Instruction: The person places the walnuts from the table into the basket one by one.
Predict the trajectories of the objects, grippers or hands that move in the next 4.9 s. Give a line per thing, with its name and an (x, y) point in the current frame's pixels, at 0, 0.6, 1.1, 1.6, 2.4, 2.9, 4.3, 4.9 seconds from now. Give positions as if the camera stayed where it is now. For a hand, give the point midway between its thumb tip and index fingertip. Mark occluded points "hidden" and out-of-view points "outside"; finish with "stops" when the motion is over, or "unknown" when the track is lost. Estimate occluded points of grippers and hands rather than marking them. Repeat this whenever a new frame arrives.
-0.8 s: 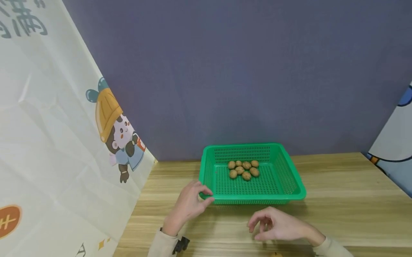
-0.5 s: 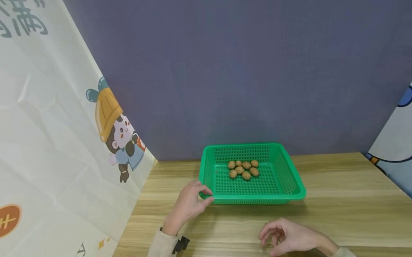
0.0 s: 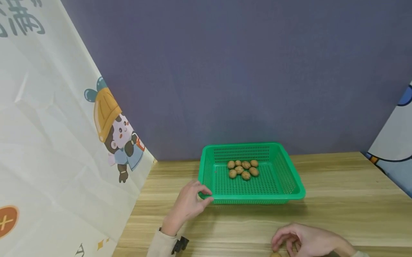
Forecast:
light brown walnut: (276, 255) (276, 256) (277, 254) (270, 228) (258, 182) (247, 166) (239, 174) hidden
right hand: (284, 255) outside (283, 256) (276, 229) (261, 182) (250, 167) (240, 174) unknown

